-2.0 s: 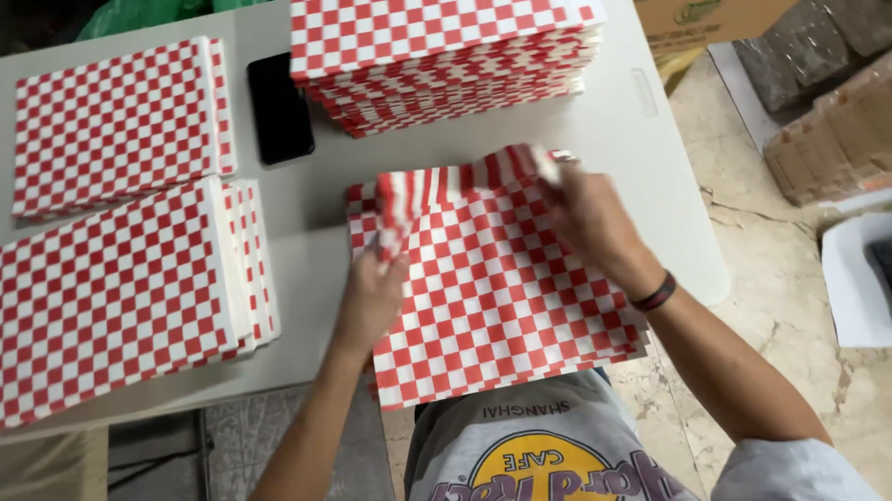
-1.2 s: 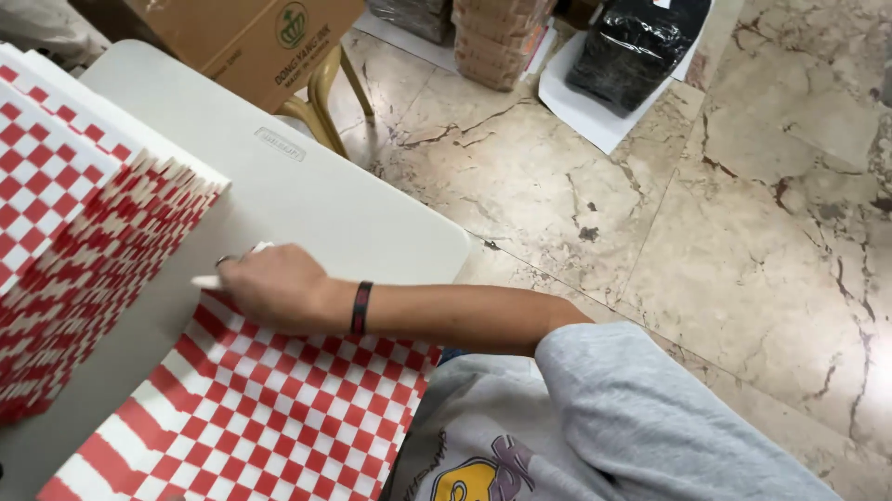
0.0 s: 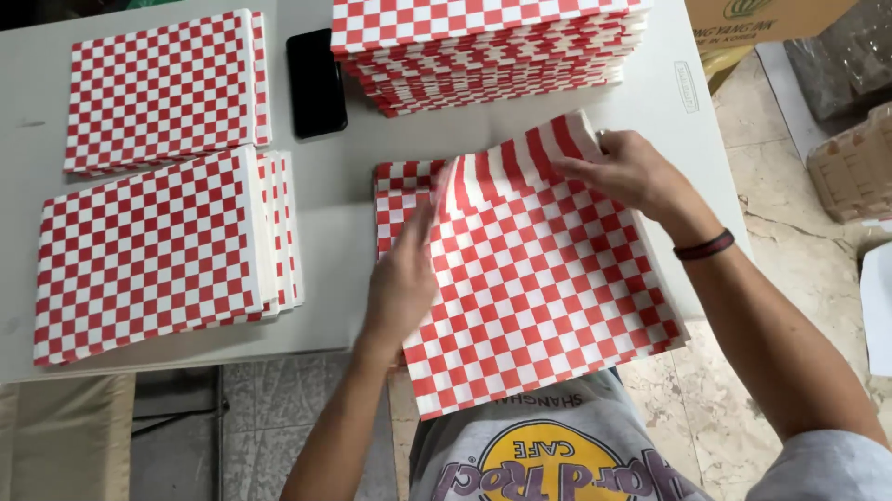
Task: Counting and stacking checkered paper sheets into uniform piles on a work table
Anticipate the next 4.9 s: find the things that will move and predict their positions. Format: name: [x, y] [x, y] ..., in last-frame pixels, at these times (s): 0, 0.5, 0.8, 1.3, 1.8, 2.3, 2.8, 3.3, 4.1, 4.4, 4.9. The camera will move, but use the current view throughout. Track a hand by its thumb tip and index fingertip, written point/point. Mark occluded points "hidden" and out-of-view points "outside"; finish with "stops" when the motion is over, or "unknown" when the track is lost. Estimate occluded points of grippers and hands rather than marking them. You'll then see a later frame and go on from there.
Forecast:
bundle of red-and-white checkered paper sheets: [532, 271] [504, 256] [502, 257] [505, 249] [507, 269] [511, 276] [514, 284] [523, 288] [513, 259] stops
left hand: [430, 278]/[437, 215] [416, 223]/[404, 193] [412, 200]/[406, 197] [410, 196]/[407, 196] [423, 221]/[423, 178] [428, 223]/[424, 205] [427, 241]/[436, 210] [447, 252]/[476, 207] [425, 223]/[415, 199] [427, 229]/[426, 199] [434, 230]/[425, 205]
right hand: [558, 173]/[588, 181] [571, 148]/[582, 161] [560, 153]/[584, 179] [566, 156]/[588, 180] [570, 188]/[579, 183] [571, 190]/[576, 189] [580, 192]/[576, 175] [570, 217]/[548, 166] [580, 159]/[589, 166] [585, 182]/[581, 165] [583, 179]/[590, 177]

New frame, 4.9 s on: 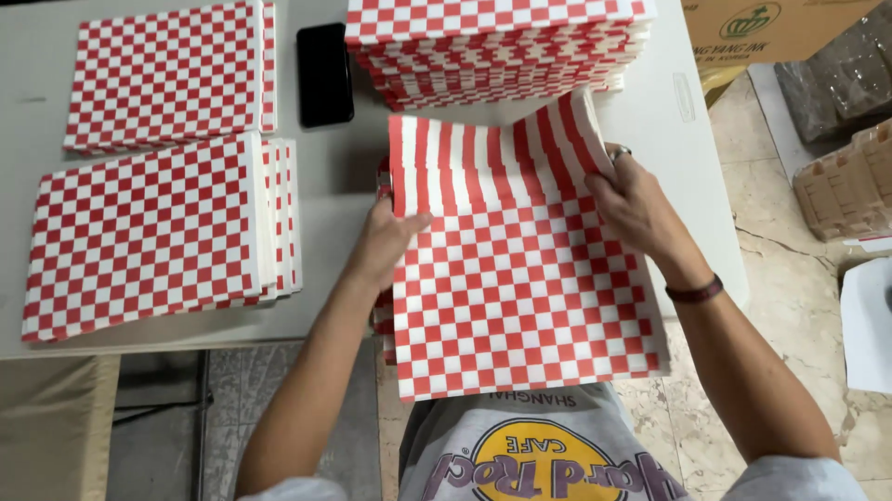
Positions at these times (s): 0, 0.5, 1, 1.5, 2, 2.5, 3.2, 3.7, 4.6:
bundle of red-and-white checkered paper sheets: [516, 257] [512, 256] [516, 263] [518, 267] [524, 291] [528, 260] [523, 200] [526, 157] [504, 258]
left hand: [438, 220]/[429, 197] [436, 222]/[425, 203] [441, 220]/[430, 201] [437, 220]/[438, 189] [447, 242]/[467, 193] [434, 216]/[437, 174] [407, 209]/[400, 191] [404, 193]/[387, 168] [414, 299]/[368, 242]
right hand: [583, 179]/[590, 178] [570, 176]/[594, 192] [571, 176]/[583, 192] [574, 177]/[574, 181] [571, 220]/[556, 174] [596, 197]/[591, 168] [643, 196]/[697, 130] [655, 159]/[655, 148] [640, 311]/[648, 300]

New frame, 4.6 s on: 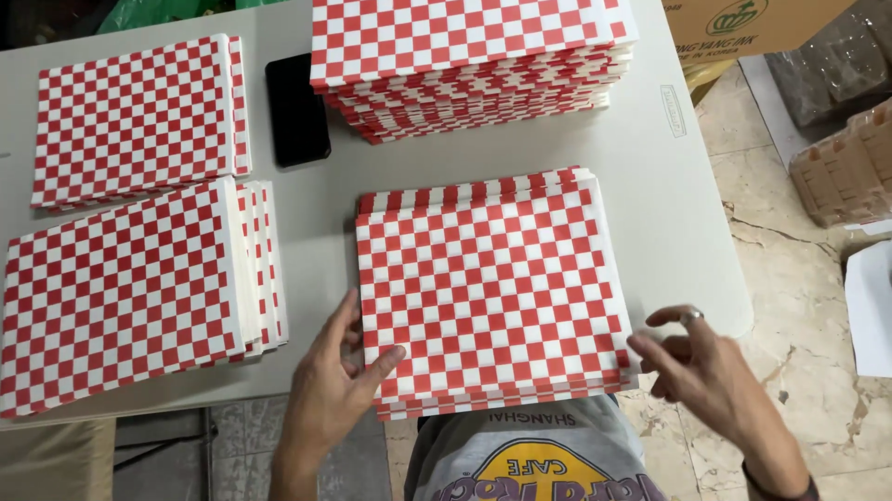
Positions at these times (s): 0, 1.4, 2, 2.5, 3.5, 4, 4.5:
bundle of red-and-white checkered paper sheets: [491, 295] [529, 283] [530, 301] [534, 327] [507, 348] [482, 382] [491, 363]
left hand: [398, 349]/[346, 288] [525, 203]/[516, 175] [546, 229]/[524, 204] [550, 245]/[545, 219] [367, 396]/[414, 379] [385, 407]/[390, 391] [376, 404]/[378, 407]
right hand: [638, 343]/[645, 326] [596, 391]/[570, 394] [597, 368]/[575, 366] [600, 381]/[586, 384] [593, 403]/[575, 399] [622, 385]/[589, 401] [599, 409]/[585, 405]

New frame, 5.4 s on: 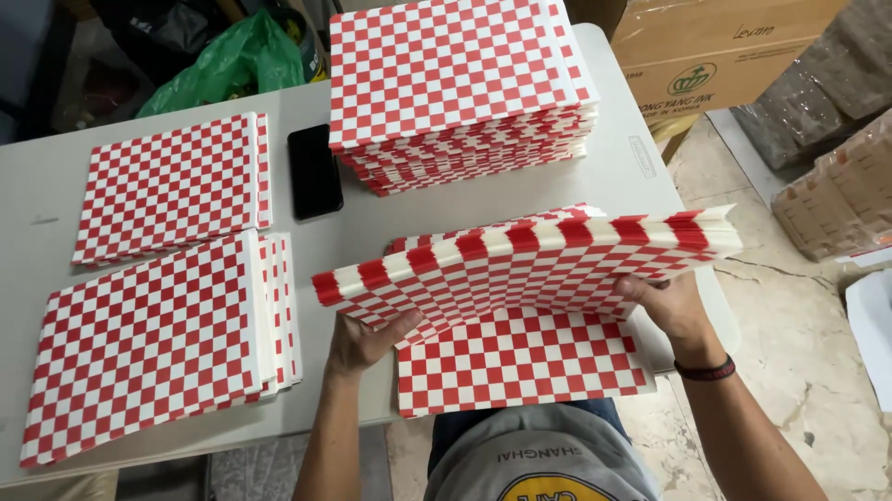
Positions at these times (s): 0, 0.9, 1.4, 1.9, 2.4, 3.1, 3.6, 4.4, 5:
bundle of red-and-white checkered paper sheets: [519, 276] [525, 294] [512, 270] [520, 310] [527, 251] [529, 269] [529, 269] [526, 270] [506, 248]
left hand: [420, 318]/[410, 271] [426, 312]/[412, 270] [434, 248]/[418, 227] [448, 301]/[436, 302] [405, 305]/[407, 283] [420, 312]/[392, 273] [414, 317]/[380, 279] [418, 320]/[396, 287] [397, 271]/[394, 276]
right hand: [607, 285]/[613, 240] [626, 292]/[610, 240] [596, 248]/[611, 219] [571, 277]/[582, 283] [656, 280]/[663, 245] [615, 284]/[620, 253] [676, 256]/[783, 153] [645, 286]/[656, 222] [604, 254]/[614, 239]

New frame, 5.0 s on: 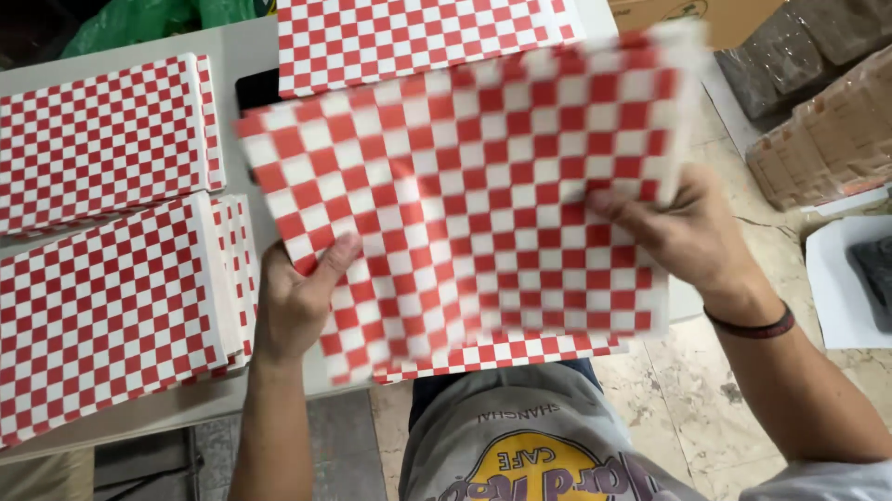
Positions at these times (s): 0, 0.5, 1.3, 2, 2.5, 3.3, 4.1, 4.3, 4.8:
bundle of red-and-white checkered paper sheets: [481, 216] [486, 282] [475, 268] [486, 245] [486, 245] [482, 264] [477, 260] [475, 262] [474, 252]
left hand: [362, 243]/[360, 248] [404, 286]/[364, 275] [393, 294]/[359, 258] [321, 126]/[283, 113] [282, 123]/[269, 118] [517, 186]/[507, 160] [502, 164]/[494, 197] [510, 180]/[488, 203] [507, 168]/[498, 154]
right hand: [584, 220]/[594, 204] [580, 252]/[608, 252] [570, 252]/[605, 260] unknown

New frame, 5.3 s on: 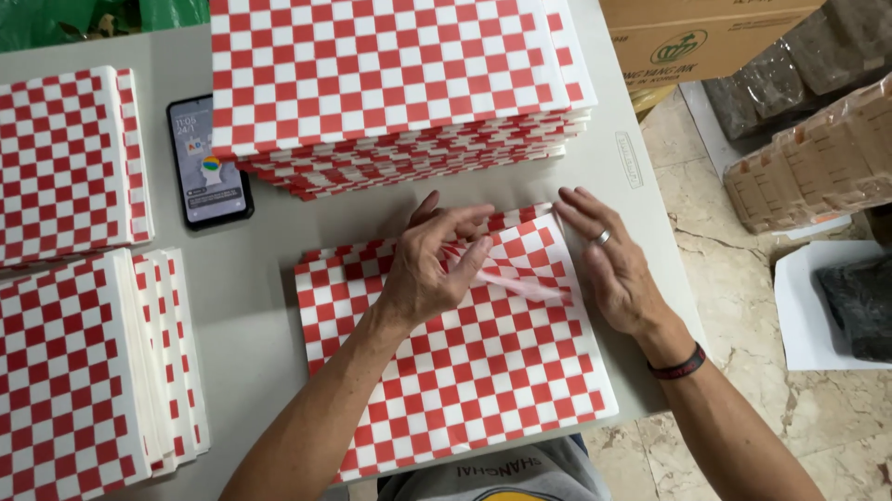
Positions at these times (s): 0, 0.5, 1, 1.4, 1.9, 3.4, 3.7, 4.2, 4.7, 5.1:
left hand: [485, 246]/[489, 215] [488, 248]/[463, 269] [484, 244]/[479, 236] [489, 244]/[468, 265] [492, 245]/[469, 271] [494, 242]/[474, 265] [493, 243]/[484, 225] [496, 244]/[473, 260] [495, 237]/[479, 266] [499, 242]/[483, 224]
right hand: [591, 247]/[557, 204] [566, 252]/[531, 231] [579, 240]/[546, 209] [564, 247]/[530, 215] [563, 248]/[531, 228] [571, 248]/[540, 228] [600, 235]/[565, 201] [577, 247]/[542, 221] [579, 241]/[547, 220] [596, 237]/[562, 202]

